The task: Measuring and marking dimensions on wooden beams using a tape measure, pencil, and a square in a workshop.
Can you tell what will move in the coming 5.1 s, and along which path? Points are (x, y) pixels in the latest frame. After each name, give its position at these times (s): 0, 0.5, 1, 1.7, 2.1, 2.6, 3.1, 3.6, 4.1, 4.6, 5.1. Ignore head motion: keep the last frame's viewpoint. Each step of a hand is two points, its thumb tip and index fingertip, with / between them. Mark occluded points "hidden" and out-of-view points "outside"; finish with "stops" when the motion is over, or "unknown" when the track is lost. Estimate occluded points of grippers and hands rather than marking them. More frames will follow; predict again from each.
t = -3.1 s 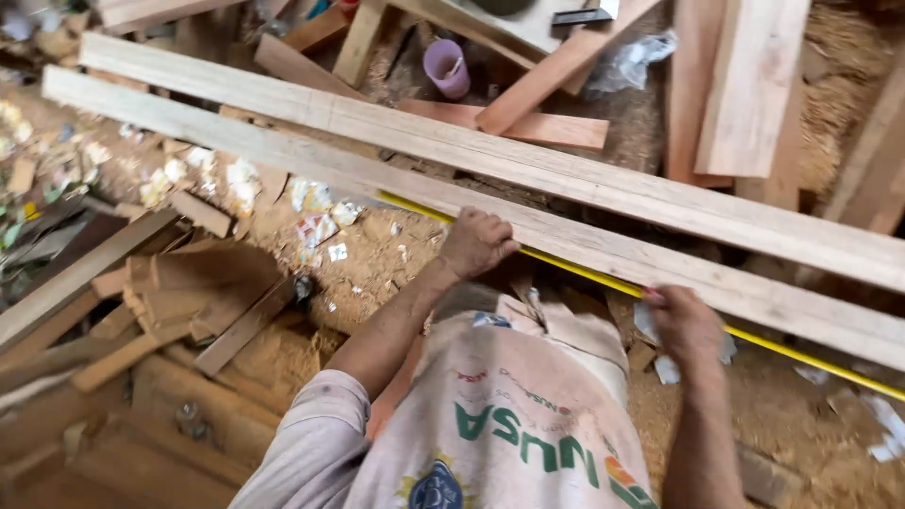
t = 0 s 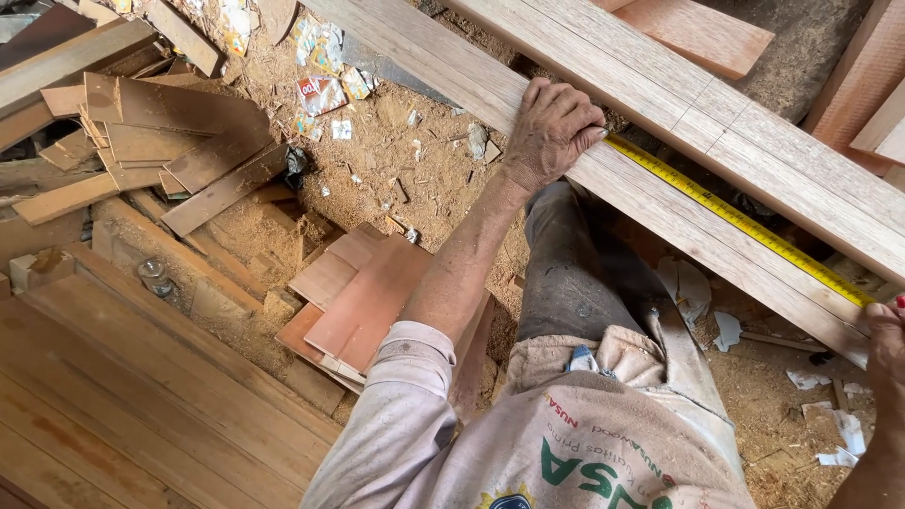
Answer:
yellow measuring tape: (792, 254) (794, 258) (775, 249) outside outside outside outside outside outside outside outside
red pencil: (898, 303) (894, 306) (880, 294) outside outside outside outside outside outside outside outside
left hand: (608, 130)/(600, 117) (606, 131)/(598, 120) (608, 134)/(595, 127) (625, 134)/(588, 104) (609, 135)/(583, 97) (599, 129)/(570, 96) stops
right hand: (875, 298)/(879, 303) (870, 301)/(875, 314) (850, 302)/(872, 303) outside outside outside outside stops

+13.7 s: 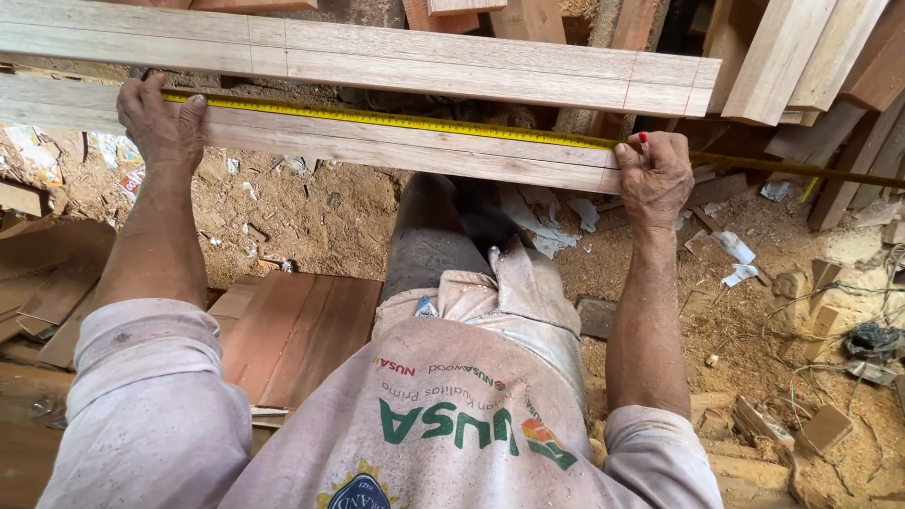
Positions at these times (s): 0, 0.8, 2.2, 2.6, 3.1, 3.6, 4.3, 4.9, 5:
yellow measuring tape: (523, 136) (525, 135) (526, 134) (520, 132) (513, 132) (503, 139) (520, 136) stops
left hand: (202, 88)/(164, 75) (200, 88)/(165, 73) (199, 86)/(161, 70) (199, 85)/(160, 71) (196, 95)/(148, 71) (292, 114)/(278, 95) (447, 129)/(432, 116) (439, 125)/(424, 112) (439, 124)/(425, 112)

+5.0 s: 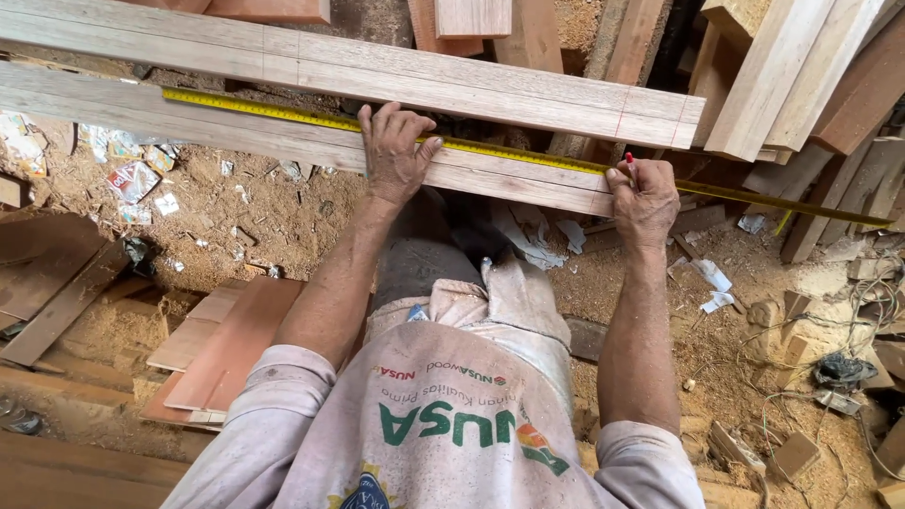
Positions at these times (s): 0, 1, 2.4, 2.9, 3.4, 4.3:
yellow measuring tape: (518, 156) (530, 156) (451, 147) (435, 143) (427, 142) (418, 139)
red pencil: (631, 164) (634, 167) (649, 170) (649, 173) (646, 178) (635, 170)
left hand: (444, 139)/(431, 127) (442, 139)/(432, 134) (427, 140)/(418, 132) (406, 132)/(397, 130) (394, 130)/(387, 128) (385, 131)/(377, 127)
right hand: (610, 172)/(619, 167) (616, 171)/(623, 165) (628, 177)/(634, 171) (628, 176)/(634, 170) (623, 176)/(633, 169) (617, 178)/(629, 170)

